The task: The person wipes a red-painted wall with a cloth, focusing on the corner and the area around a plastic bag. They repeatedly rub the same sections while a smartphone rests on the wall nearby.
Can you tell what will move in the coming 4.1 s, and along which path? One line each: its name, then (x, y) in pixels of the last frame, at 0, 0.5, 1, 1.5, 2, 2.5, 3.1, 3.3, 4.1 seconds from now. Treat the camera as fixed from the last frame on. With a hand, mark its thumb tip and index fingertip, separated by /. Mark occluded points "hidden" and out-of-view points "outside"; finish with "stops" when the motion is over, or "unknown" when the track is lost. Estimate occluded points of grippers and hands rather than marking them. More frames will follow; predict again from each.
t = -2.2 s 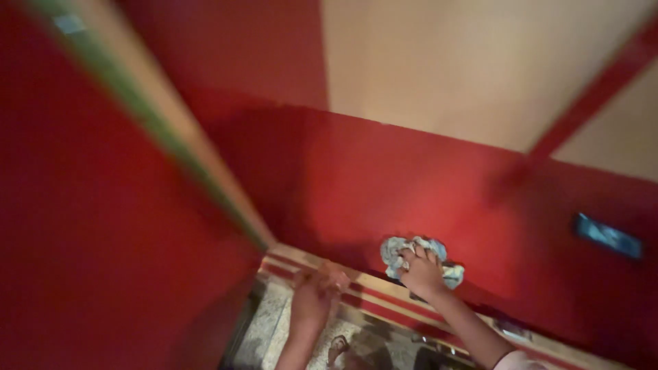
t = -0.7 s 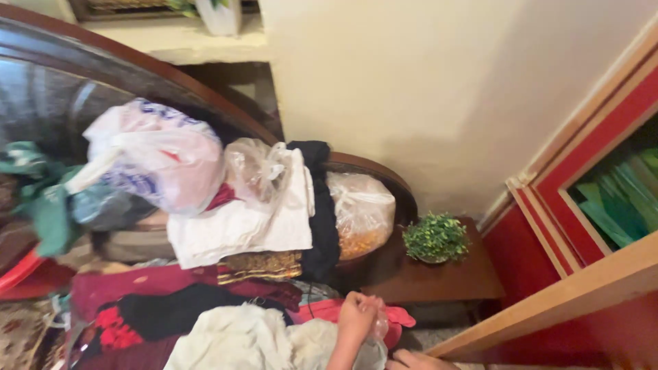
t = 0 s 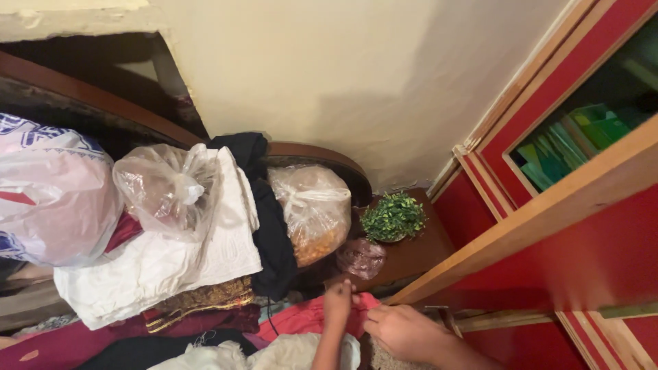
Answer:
left hand: (349, 280)/(351, 287) (470, 295)/(488, 300) outside outside outside/(655, 338) outside outside outside outside
right hand: (376, 343)/(376, 335) (492, 332)/(476, 318) outside outside outside outside outside outside outside

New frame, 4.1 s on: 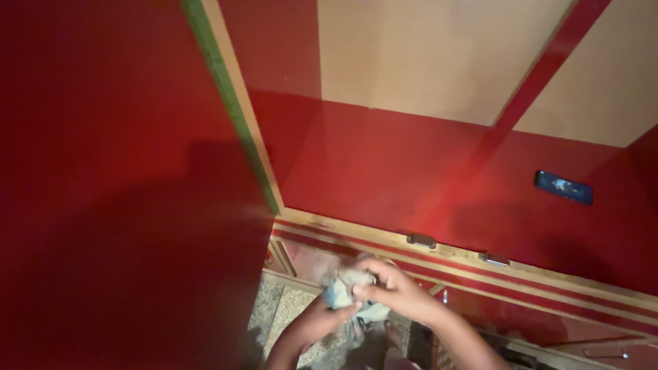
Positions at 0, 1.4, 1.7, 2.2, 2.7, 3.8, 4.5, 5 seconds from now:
blue-grey patterned cloth: (353, 296) (472, 217) (441, 192) (478, 184) (473, 133) (373, 161) (371, 154) (359, 159)
left hand: (357, 307)/(359, 292) (354, 194)/(346, 185) (344, 192)/(338, 183) (339, 183)/(324, 177) (355, 183)/(338, 172) (356, 159)/(333, 153) (322, 180)/(301, 186) (325, 186)/(303, 185)
right hand: (362, 292)/(357, 277) (470, 197)/(483, 182) (422, 181)/(423, 169) (479, 150)/(487, 140) (434, 108)/(450, 96) (324, 153)/(317, 134) (323, 138)/(311, 130) (313, 163)/(307, 165)

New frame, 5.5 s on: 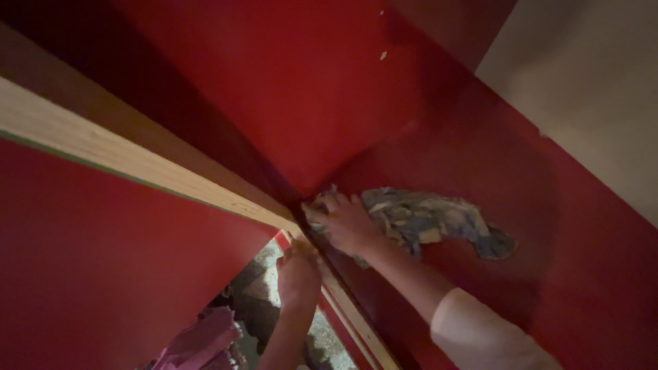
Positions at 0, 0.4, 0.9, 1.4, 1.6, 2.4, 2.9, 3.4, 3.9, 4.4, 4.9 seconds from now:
blue-grey patterned cloth: (414, 218) (408, 216) (405, 217) (408, 223) (415, 228) (414, 226) (391, 216) (455, 235) (389, 211) (409, 232) (520, 297)
left hand: (314, 254)/(297, 244) (314, 255)/(295, 242) (311, 253)/(294, 244) (309, 251)/(289, 240) (308, 251)/(291, 240) (306, 244)/(294, 237) (302, 242)/(289, 232) (299, 246)/(288, 245) (301, 247)/(290, 245) (303, 236)/(290, 237) (356, 252)/(316, 225)
right hand: (330, 230)/(306, 209) (322, 229)/(303, 216) (308, 224)/(305, 211) (331, 208)/(326, 193) (332, 209)/(323, 193) (348, 252)/(326, 246) (313, 234)/(302, 227) (407, 228)/(400, 199) (321, 216)/(298, 201) (358, 284)/(338, 279) (546, 285)/(550, 269)

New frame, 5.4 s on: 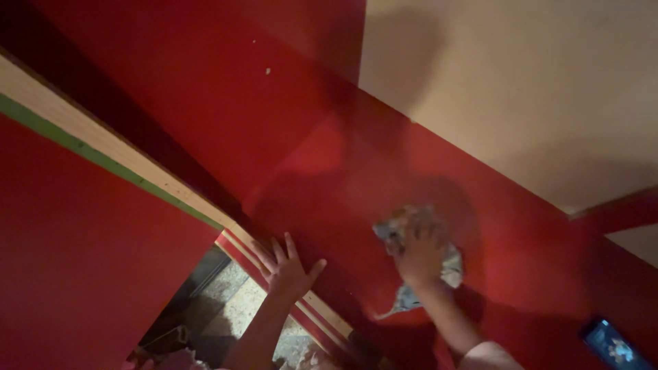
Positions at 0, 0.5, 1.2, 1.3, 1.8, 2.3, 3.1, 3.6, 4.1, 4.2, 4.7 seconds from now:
blue-grey patterned cloth: (422, 257) (446, 298) (422, 304) (414, 300) (416, 304) (393, 280) (415, 275) (381, 263) (438, 297) (432, 291) (371, 261)
left hand: (325, 262)/(285, 231) (325, 258)/(291, 231) (322, 248)/(295, 231) (321, 247)/(295, 232) (319, 245)/(297, 232) (320, 246)/(296, 233) (324, 246)/(299, 232) (321, 246)/(297, 232) (324, 245)/(299, 232) (324, 244)/(299, 231) (327, 247)/(304, 234)
right hand: (391, 247)/(408, 218) (447, 306)/(426, 291) (392, 334)/(377, 323) (379, 325)/(363, 311) (385, 321)/(360, 315) (366, 274)/(350, 249) (398, 259)/(399, 230) (356, 243)/(347, 241) (443, 286)/(441, 262) (433, 281)/(431, 255) (348, 249)/(351, 224)

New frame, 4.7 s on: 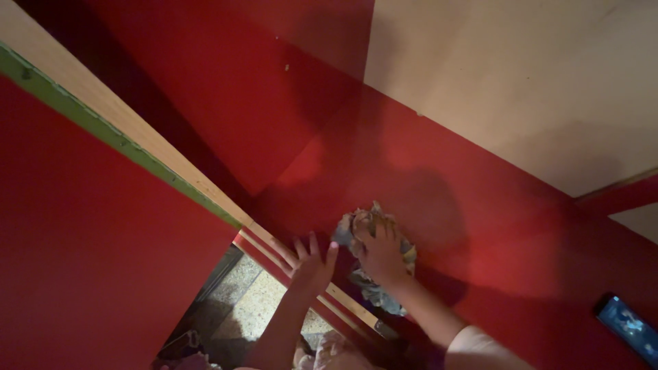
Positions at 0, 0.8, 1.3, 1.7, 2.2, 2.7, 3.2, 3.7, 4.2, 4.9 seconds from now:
blue-grey patterned cloth: (378, 257) (372, 263) (371, 270) (378, 275) (296, 342) (283, 329) (299, 316) (374, 281) (392, 291) (394, 272)
left hand: (335, 245)/(310, 232) (335, 242)/(314, 230) (335, 241)/(313, 228) (329, 234)/(313, 226) (293, 204)/(299, 209) (299, 211)/(308, 216) (322, 214)/(329, 219) (353, 220)/(375, 253) (324, 255)/(301, 231) (330, 281)/(308, 230)
right hand: (355, 246)/(357, 222) (369, 253)/(356, 233) (362, 251)/(359, 238) (371, 253)/(372, 249) (296, 322)/(289, 306) (301, 314)/(296, 301) (321, 297)/(313, 279) (438, 250)/(415, 241) (416, 228)/(422, 221) (365, 232)/(405, 205)

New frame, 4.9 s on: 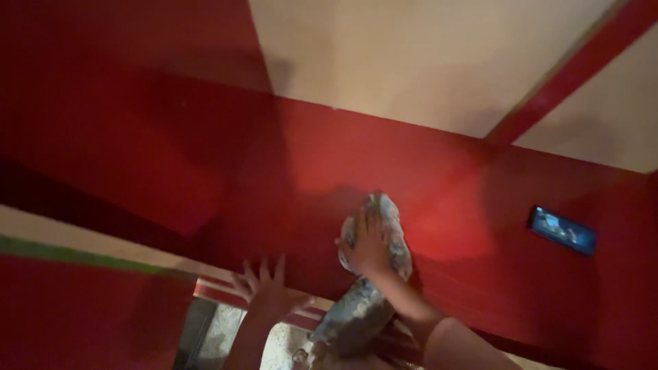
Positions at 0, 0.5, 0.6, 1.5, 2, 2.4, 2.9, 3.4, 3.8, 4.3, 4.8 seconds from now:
blue-grey patterned cloth: (372, 269) (329, 280) (330, 286) (370, 283) (367, 284) (332, 274) (320, 271) (339, 296) (358, 301) (277, 354) (305, 347)
left hand: (315, 299)/(280, 256) (314, 308)/(269, 252) (314, 309)/(269, 253) (313, 299)/(271, 253) (319, 298)/(277, 252) (321, 301)/(278, 252) (315, 286)/(276, 252) (306, 282)/(270, 256) (258, 249)/(254, 250) (245, 241)/(251, 243) (302, 265)/(280, 243)
right hand: (336, 241)/(364, 204) (295, 272)/(283, 246) (306, 294)/(288, 263) (363, 286)/(350, 258) (365, 300)/(352, 248) (333, 285)/(311, 236) (310, 259)/(297, 234) (346, 283)/(342, 276) (349, 285)/(337, 270) (301, 352)/(294, 336) (322, 337)/(307, 324)

